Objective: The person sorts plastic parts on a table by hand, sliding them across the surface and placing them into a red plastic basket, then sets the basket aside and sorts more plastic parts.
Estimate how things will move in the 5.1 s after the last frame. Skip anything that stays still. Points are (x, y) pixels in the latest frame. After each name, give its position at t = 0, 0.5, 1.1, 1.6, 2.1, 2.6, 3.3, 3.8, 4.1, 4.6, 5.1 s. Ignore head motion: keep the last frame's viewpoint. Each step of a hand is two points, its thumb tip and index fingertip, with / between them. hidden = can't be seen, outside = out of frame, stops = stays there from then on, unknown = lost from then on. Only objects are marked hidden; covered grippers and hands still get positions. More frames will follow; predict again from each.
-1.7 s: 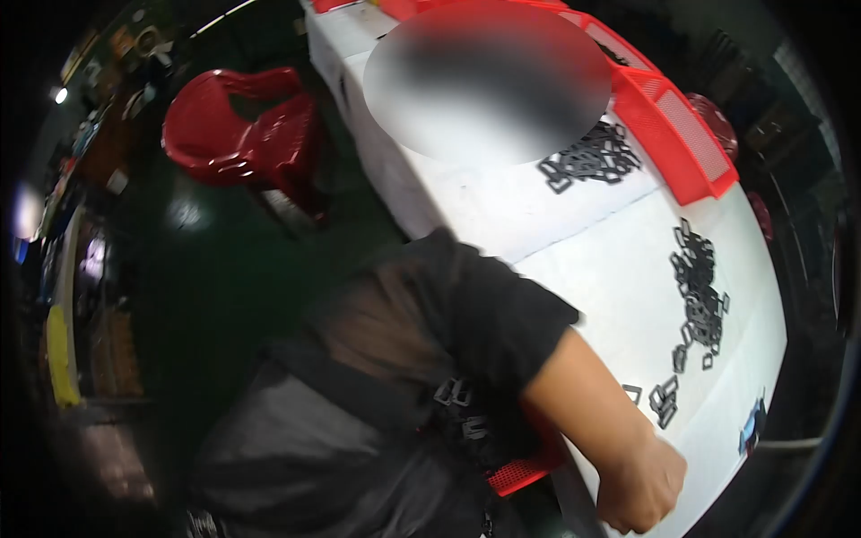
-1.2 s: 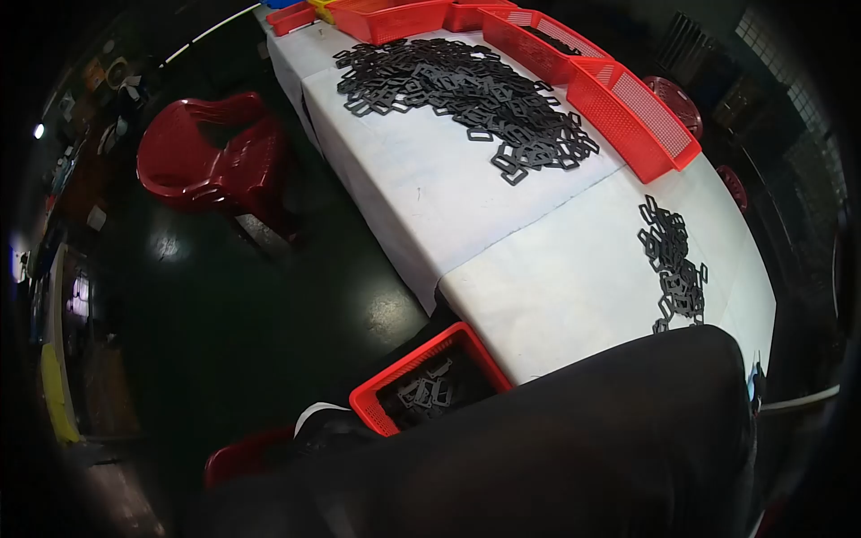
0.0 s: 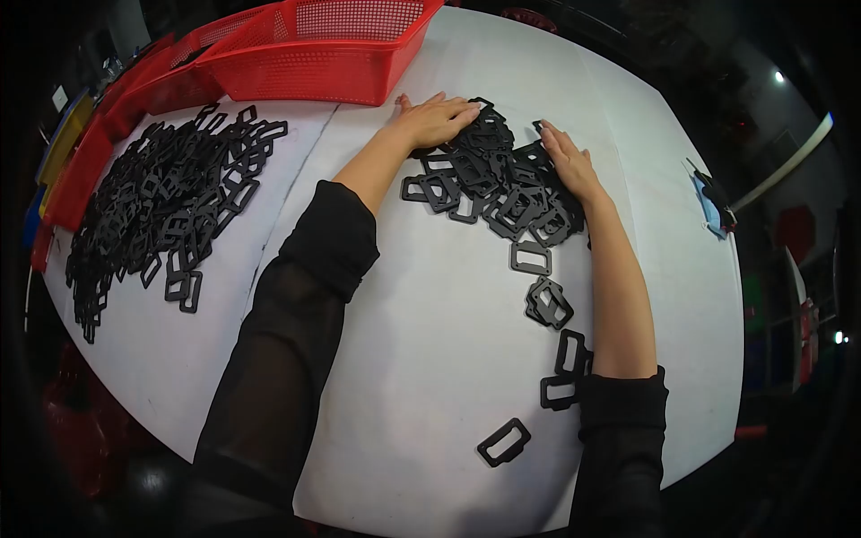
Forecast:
small pile of black plastic frames: (495, 175) (479, 282) (455, 300) (478, 292) stops
black plastic frame: (503, 443) (503, 443) (503, 443) (576, 437) (546, 503) (507, 522) (500, 515) (500, 515) (500, 515) hidden hidden
black plastic frame: hidden hidden hidden (513, 427) (435, 456) (434, 479) (434, 479) (434, 479) (434, 479) (409, 514) hidden
black plastic frame: hidden hidden hidden hidden (534, 436) (505, 461) (471, 486) (433, 482) (433, 482) (433, 517) hidden
black plastic frame: hidden hidden hidden hidden (558, 473) (558, 473) (535, 515) outside outside hidden hidden
black plastic frame: hidden hidden hidden (368, 401) (368, 401) (368, 401) (368, 401) (365, 413) (365, 444) (366, 489) (368, 525)
left hand: (475, 114)/(470, 104) (446, 214)/(450, 197) (348, 225)/(368, 213) (517, 481)/(537, 459) (445, 509)/(455, 497) (542, 440)/(543, 409) (457, 463)/(464, 442) (369, 438)/(368, 414) (401, 465)/(416, 445) (404, 524)/(434, 501) (514, 450)/(533, 425)
right hand: (543, 132)/(545, 123) (497, 203)/(487, 184) (448, 176)/(452, 148) (589, 430)/(609, 398) (564, 507)/(574, 486) (510, 537)/(524, 525) (543, 479)/(546, 467) (452, 423)/(476, 400) (500, 475)/(517, 447) (442, 530)/(462, 498) (574, 436)/(595, 404)

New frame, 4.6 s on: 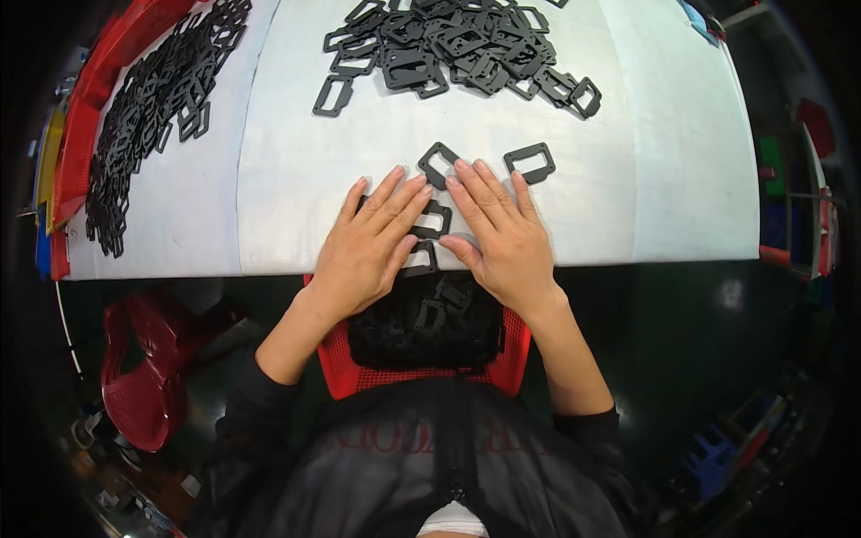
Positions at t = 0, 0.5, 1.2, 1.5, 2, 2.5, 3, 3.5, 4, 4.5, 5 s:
small pile of black plastic frames: (444, 40) (444, 40) (444, 40) (444, 40) (444, 40) (444, 40) (444, 40) (444, 40) (425, 32) (424, 23) (424, 23)
black plastic frame: (530, 163) (530, 163) (468, 263) (485, 235) (485, 235) (485, 235) (485, 235) (463, 251) hidden hidden hidden
black plastic frame: (364, 204) (372, 255) (372, 255) (372, 255) (372, 255) (372, 255) (372, 255) hidden hidden hidden hidden
black plastic frame: hidden hidden (413, 124) (420, 220) (427, 257) (427, 257) (427, 257) hidden hidden hidden hidden
black plastic frame: hidden hidden (489, 136) (489, 136) (488, 163) (480, 192) (480, 192) (465, 199) hidden hidden hidden
black plastic frame: hidden hidden (561, 93) (561, 93) (561, 93) (565, 125) (525, 173) hidden hidden hidden hidden
black plastic frame: hidden hidden hidden hidden hidden hidden hidden hidden hidden (405, 168) (387, 187)
black plastic frame: hidden hidden hidden hidden hidden hidden hidden hidden hidden (459, 137) (462, 168)
left hand: (406, 242)/(428, 197) (489, 120)/(496, 88) (417, 144)/(424, 108) (420, 195)/(428, 172) (479, 164)/(480, 147) (517, 117)/(504, 87) (399, 136)/(401, 127) (452, 225)/(444, 159) (390, 97)/(386, 61) (384, 175)/(392, 146) (408, 186)/(400, 152)
right hand: (444, 243)/(454, 187) (547, 115)/(557, 82) (477, 289)/(475, 248) (503, 199)/(516, 171) (560, 169)/(554, 146) (573, 144)/(574, 125) (490, 94)/(508, 90) (473, 208)/(497, 145) (449, 85)/(447, 38) (504, 166)/(502, 139) (473, 155)/(475, 132)

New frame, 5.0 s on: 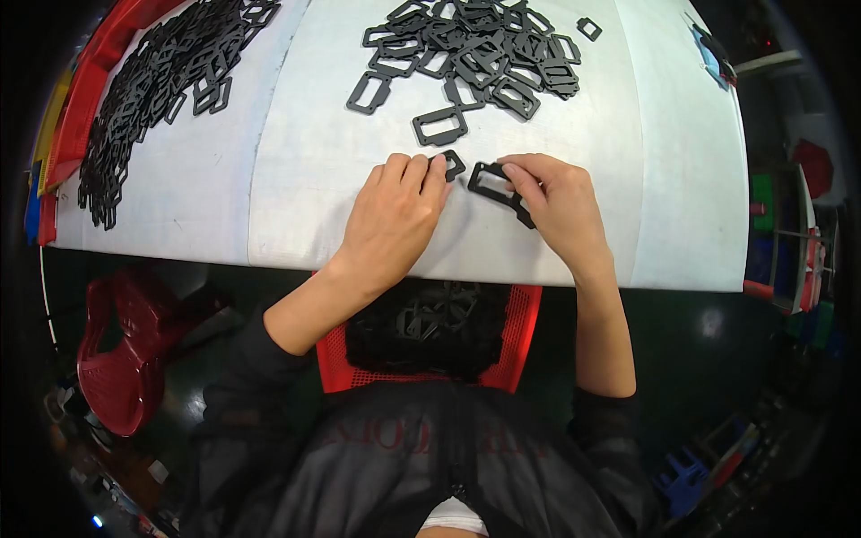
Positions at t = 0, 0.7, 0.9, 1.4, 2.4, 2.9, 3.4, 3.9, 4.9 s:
black plastic frame: (417, 192) (390, 214) (390, 214) (390, 214) (390, 214) (390, 214) (390, 214) (390, 214) hidden
left hand: (439, 193)/(437, 159) (432, 145)/(441, 115) (411, 135)/(417, 113) (478, 110)/(456, 79) (379, 103)/(367, 77) (348, 87)/(353, 82) (354, 108)/(365, 97) (393, 132)/(403, 91) (341, 367)/(336, 318)
right hand: (505, 173)/(508, 150) (543, 129)/(546, 115) (511, 115)/(520, 103) (508, 89)/(514, 71) (504, 91)/(503, 69) (454, 113)/(488, 99) (486, 83)/(497, 60) (493, 138)/(511, 97) (506, 360)/(521, 325)

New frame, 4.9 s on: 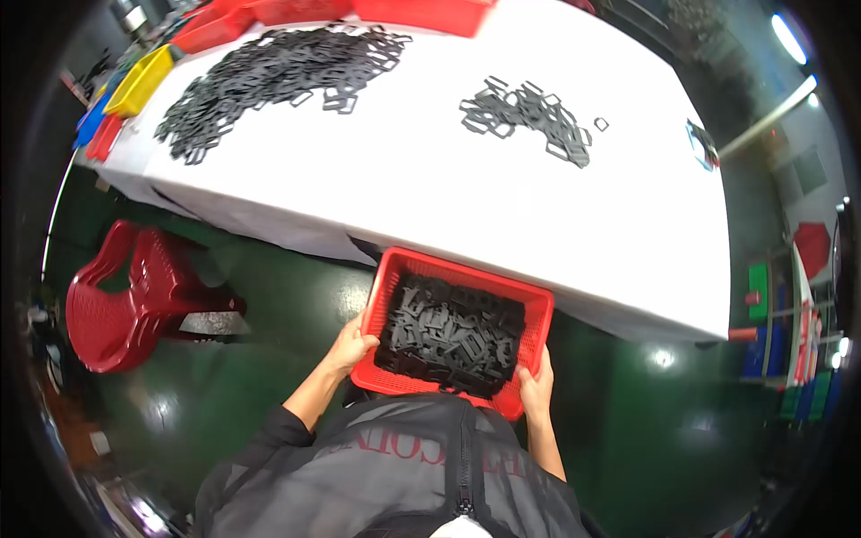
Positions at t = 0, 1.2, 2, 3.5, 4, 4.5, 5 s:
red plastic basket: (453, 332) (273, 48) (261, 0) outside outside outside (393, 68)
left hand: (377, 345)/(383, 304) (211, 72)/(233, 74) (205, 19)/(221, 23) outside outside (271, 14)/(278, 19) (289, 79)/(297, 77)
right hand: (520, 367)/(535, 337) (360, 11)/outside outside outside outside outside (561, 104)/(556, 95)

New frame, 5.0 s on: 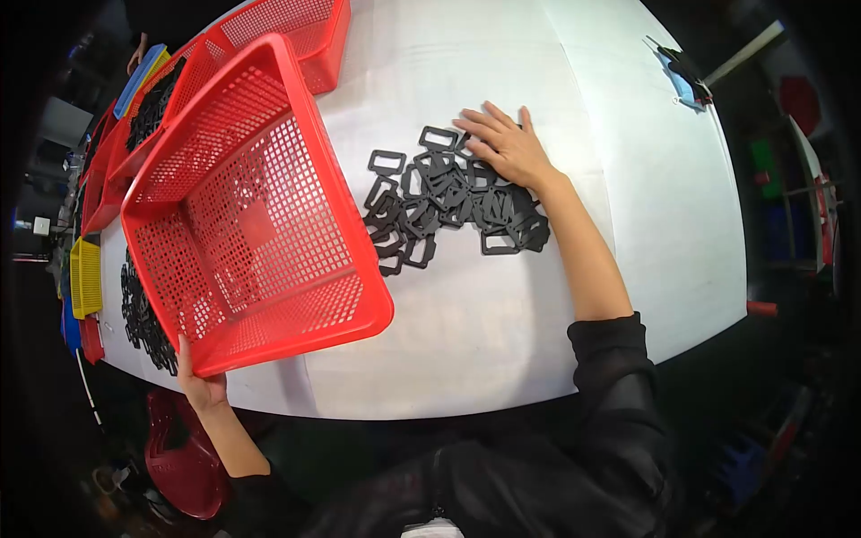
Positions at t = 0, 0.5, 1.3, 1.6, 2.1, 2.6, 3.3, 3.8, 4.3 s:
red plastic basket: (253, 215) (332, 361) (448, 435) stops
small pile of black plastic frames: (455, 195) (440, 220) stops
black plastic frame: hidden hidden hidden hidden (495, 326) (493, 362) (493, 362) (493, 362) hidden
black plastic frame: hidden hidden hidden hidden (505, 302) (503, 302) (504, 318) (497, 321) hidden
black plastic frame: hidden hidden hidden hidden (542, 263) (542, 263) (542, 263) (523, 290) (477, 427)
left hand: (179, 340)/(182, 318) (243, 447)/(234, 420) (387, 461)/(373, 443) (376, 421)/(372, 411) (441, 382)/(439, 366) (438, 342)/(442, 331) (425, 317)/(425, 303) (413, 335)/(421, 316) (420, 400)/(430, 387)
right hand: (472, 145)/(464, 123) (494, 272)/(473, 208) (518, 418)/(532, 400) (533, 327)/(538, 306) (510, 341)/(504, 331) (512, 324)/(509, 312) (519, 329)/(517, 313) (524, 288)/(525, 269) (485, 392)/(480, 382)

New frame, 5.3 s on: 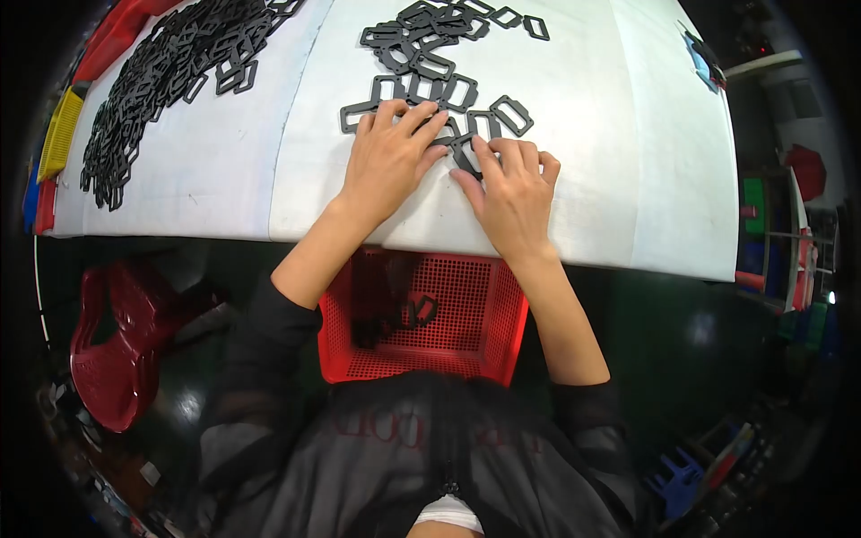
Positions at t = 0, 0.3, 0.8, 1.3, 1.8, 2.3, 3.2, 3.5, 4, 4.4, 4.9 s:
small pile of black plastic frames: (428, 56) (425, 38) stops
black plastic frame: (470, 155) (457, 204) (456, 208) (456, 208) (456, 208) (457, 207) hidden hidden hidden hidden hidden
black plastic frame: hidden hidden hidden hidden hidden hidden (456, 90) (458, 90) (479, 183) (479, 183) hidden
black plastic frame: hidden hidden hidden hidden hidden hidden (382, 90) (384, 88) (390, 182) (390, 182) hidden
black plastic frame: hidden hidden hidden hidden hidden hidden (422, 85) (422, 85) (426, 85) (426, 139) hidden
left hand: (433, 153)/(442, 120) (430, 141)/(440, 125) (408, 157)/(404, 151) (503, 139)/(485, 111) (464, 131)/(470, 117) (439, 190)/(453, 146) (380, 148)/(378, 134) (391, 107)/(384, 79) (428, 91)/(411, 71) (408, 128)/(413, 121) (378, 185)/(381, 188)
right hand: (461, 173)/(479, 145) (478, 195)/(487, 174) (562, 181)/(573, 161) (519, 173)/(532, 149) (512, 124)/(519, 108) (501, 174)/(527, 134) (444, 146)/(450, 118) (453, 108)/(461, 86) (436, 64)/(442, 44) (470, 123)/(469, 93) (459, 199)/(447, 185)

